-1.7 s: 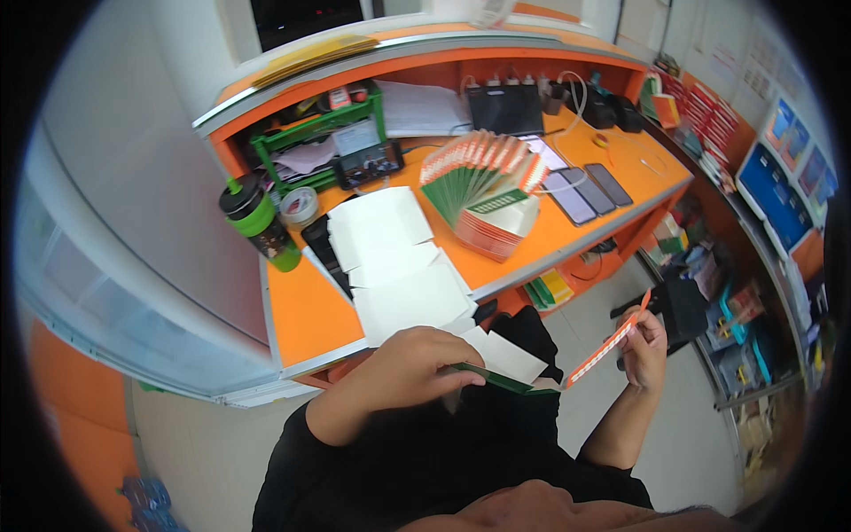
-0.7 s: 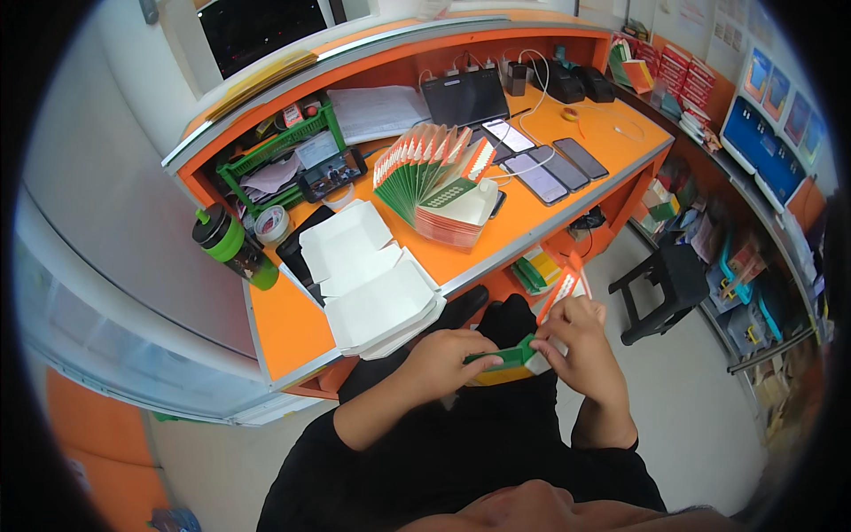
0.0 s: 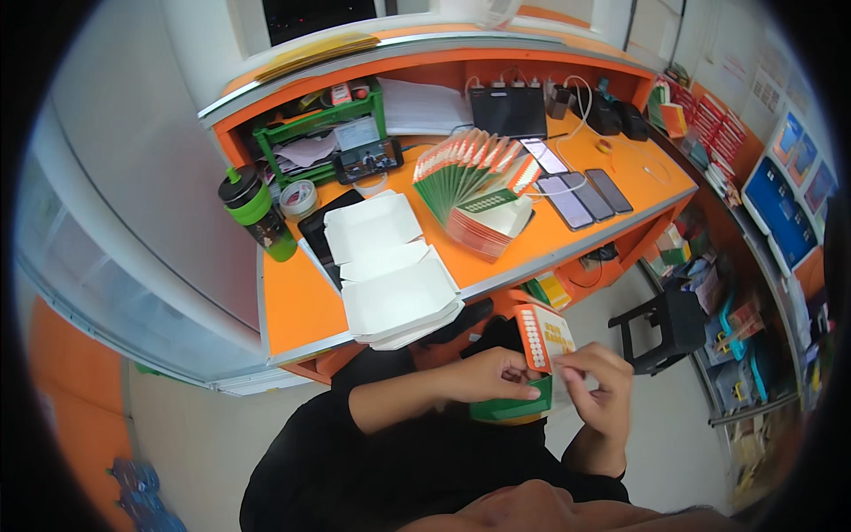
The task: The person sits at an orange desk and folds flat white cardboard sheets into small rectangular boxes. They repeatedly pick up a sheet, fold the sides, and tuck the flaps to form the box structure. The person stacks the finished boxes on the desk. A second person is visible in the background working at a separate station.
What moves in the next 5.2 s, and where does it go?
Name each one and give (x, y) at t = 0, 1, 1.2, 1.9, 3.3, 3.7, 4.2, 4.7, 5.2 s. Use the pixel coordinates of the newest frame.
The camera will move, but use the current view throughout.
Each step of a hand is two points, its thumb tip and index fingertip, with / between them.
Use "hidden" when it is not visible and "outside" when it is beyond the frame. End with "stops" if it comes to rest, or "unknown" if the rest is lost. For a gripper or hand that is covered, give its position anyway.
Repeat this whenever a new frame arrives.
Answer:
printed cardboard food box: (537, 370) (469, 323) (467, 331) (449, 326) (451, 336) (450, 362) (572, 305) (569, 387) (492, 320)
left hand: (538, 395)/(545, 383) (454, 300)/(509, 290) (461, 306)/(515, 311) (443, 294)/(510, 310) (425, 329)/(485, 329) (461, 365)/(514, 353) (527, 390)/(548, 353) (522, 357)/(523, 332) (539, 342)/(542, 312)
right hand: (560, 377)/(564, 373) (559, 353)/(574, 332) (563, 351)/(576, 328) (539, 349)/(546, 337) (510, 359)/(529, 354) (511, 372)/(549, 346) (555, 350)/(570, 321) (559, 354)/(591, 332) (558, 327)/(568, 311)

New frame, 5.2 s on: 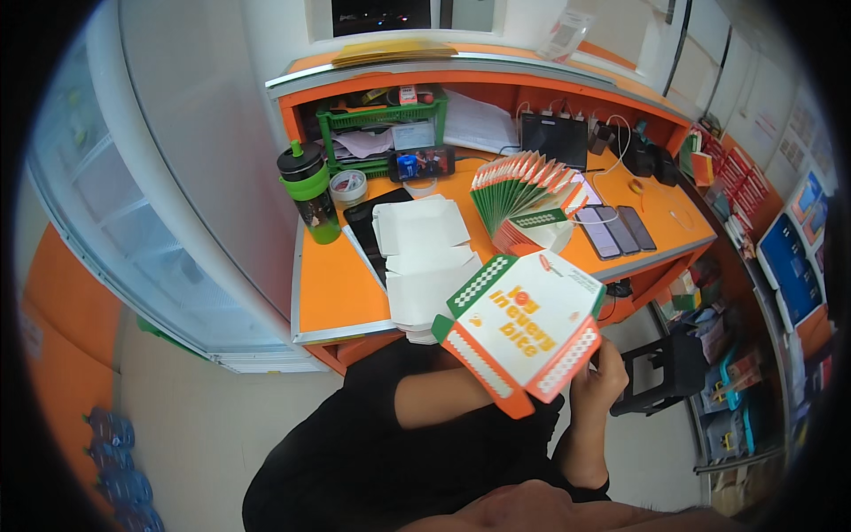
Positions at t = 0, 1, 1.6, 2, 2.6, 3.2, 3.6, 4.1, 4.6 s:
printed cardboard food box: (525, 327) (532, 296) (515, 302) (512, 304) (523, 310) (557, 394) (558, 380) (549, 360) (554, 352)
left hand: (567, 350)/(572, 324) (573, 352)/(573, 345) (560, 341)/(558, 334) (556, 344)/(555, 336) (569, 375)/(569, 326) (545, 349)/(552, 343) (558, 341)/(564, 330) (560, 336)/(557, 323) (561, 338)/(559, 324)
right hand: (583, 340)/(594, 326) (589, 353)/(585, 364) (574, 353)/(573, 360) (567, 354)/(567, 359) (576, 373)/(574, 373) (633, 361)/(617, 326) (608, 346)/(612, 323) (585, 374)/(583, 335) (593, 365)/(593, 334)

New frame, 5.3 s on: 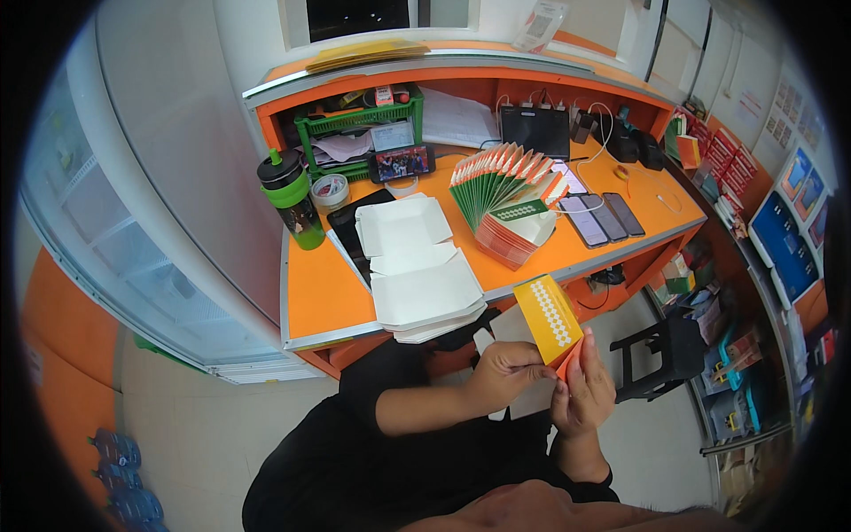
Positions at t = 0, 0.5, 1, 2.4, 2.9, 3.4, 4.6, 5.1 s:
printed cardboard food box: (543, 339) (532, 357) (533, 360) (528, 340) (528, 335) (535, 334) (529, 344) (591, 327)
left hand: (552, 372)/(558, 358) (557, 384)/(559, 364) (547, 370)/(548, 357) (561, 389)/(575, 338) (562, 371)/(565, 349) (552, 354)/(554, 345) (559, 362)/(559, 338) (570, 378)/(581, 361)
right hand: (559, 375)/(569, 352) (576, 384)/(580, 368) (569, 372)/(570, 358) (578, 353)/(591, 349) (575, 354)/(583, 350) (569, 356)/(571, 347) (562, 363)/(568, 355) (630, 350)/(631, 328)

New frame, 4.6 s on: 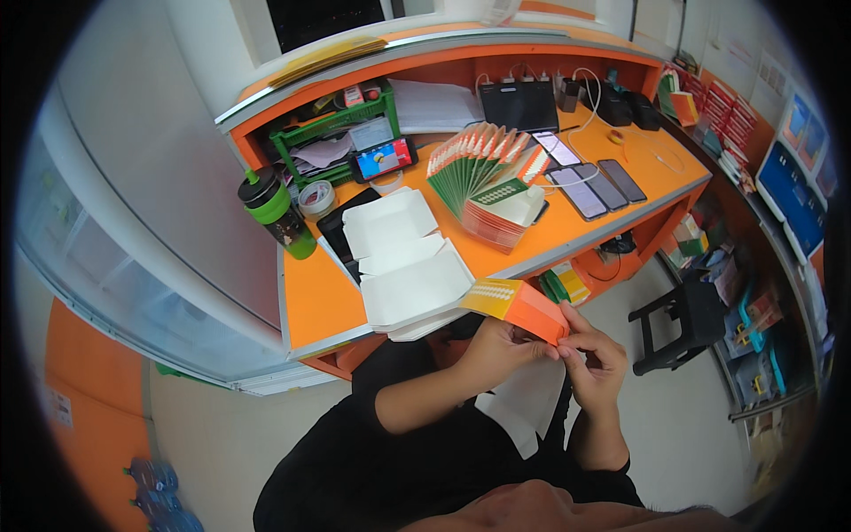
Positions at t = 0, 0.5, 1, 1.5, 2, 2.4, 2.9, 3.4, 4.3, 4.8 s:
printed cardboard food box: (521, 332) (587, 308) (593, 326) (577, 364) (542, 373) (537, 388) (524, 374) (520, 371) (523, 340) (505, 325)
left hand: (554, 350)/(553, 323) (565, 367)/(577, 347) (552, 373)/(574, 354) (554, 359)/(568, 327) (545, 358)/(541, 353) (559, 361)/(558, 361) (547, 330)/(549, 331) (548, 349)/(550, 323) (539, 347)/(537, 340) (549, 346)/(545, 342)
right hand: (559, 350)/(563, 341) (634, 330)/(634, 305) (649, 322)/(656, 290) (627, 344)/(642, 322) (579, 346)/(566, 344) (580, 340)/(575, 329) (555, 347)/(567, 330) (562, 346)/(571, 332) (564, 349)/(569, 335) (561, 345)/(562, 335)

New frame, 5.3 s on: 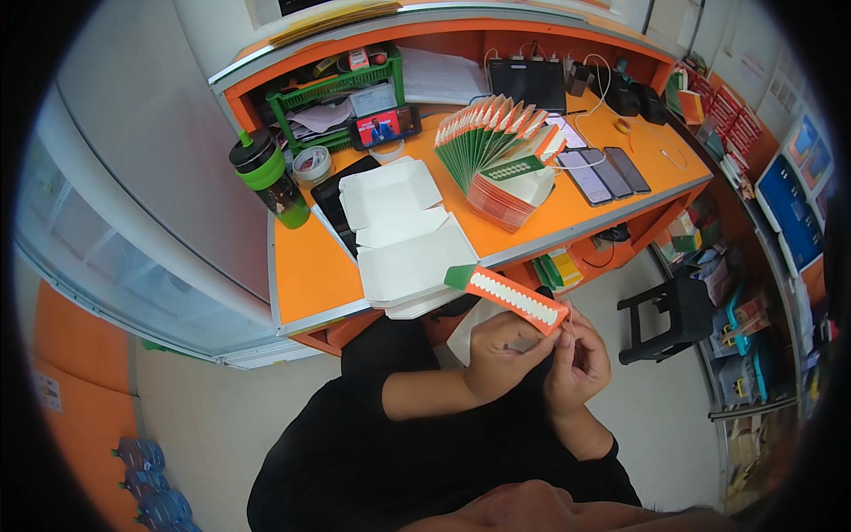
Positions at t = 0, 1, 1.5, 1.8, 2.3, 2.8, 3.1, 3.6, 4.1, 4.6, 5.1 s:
printed cardboard food box: (508, 306) (518, 315) (510, 315) (514, 316) (514, 317) (520, 317) (520, 315) (521, 323) (522, 325) (550, 320) (599, 316)
left hand: (552, 335)/(552, 326) (545, 329)/(546, 309) (540, 328)/(544, 310) (543, 339)/(548, 318) (546, 350)/(558, 321) (546, 344)/(558, 315) (548, 348)/(561, 317) (547, 340)/(555, 319) (552, 337)/(558, 318) (561, 384)/(570, 370) (548, 374)/(550, 368)
right hand: (565, 332)/(566, 322) (554, 331)/(556, 316) (557, 335)/(560, 325) (557, 352)/(562, 344) (550, 368)/(558, 354) (551, 362)/(562, 351) (555, 358)/(564, 350) (547, 357)/(557, 352) (546, 352)/(562, 357) (644, 345)/(613, 333) (632, 343)/(623, 328)

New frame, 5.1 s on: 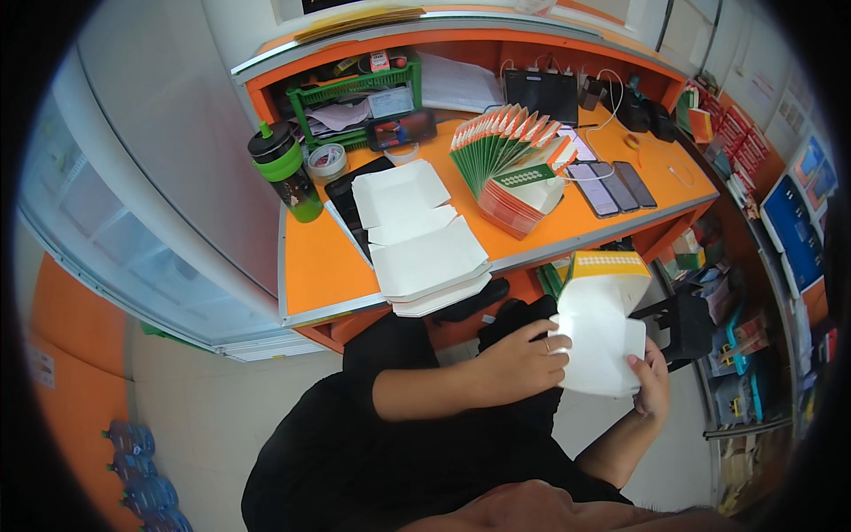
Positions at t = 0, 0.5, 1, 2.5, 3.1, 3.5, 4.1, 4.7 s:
printed cardboard food box: (601, 323) (560, 285) (497, 304) (487, 347) (487, 275) (496, 267) (545, 264) (575, 347)
left hand: (549, 378)/(551, 372) (567, 369)/(570, 344) (562, 340)/(558, 331) (536, 349)/(548, 320) (546, 338)/(542, 337) (548, 339)/(546, 330) (560, 349)/(572, 334) (549, 348)/(571, 353)
right hand: (632, 352)/(624, 337) (600, 337)/(601, 329) (581, 340)/(586, 326) (563, 353)/(576, 347) (571, 340)/(564, 334) (563, 344)/(559, 341) (558, 363)/(564, 352) (590, 430)/(615, 373)

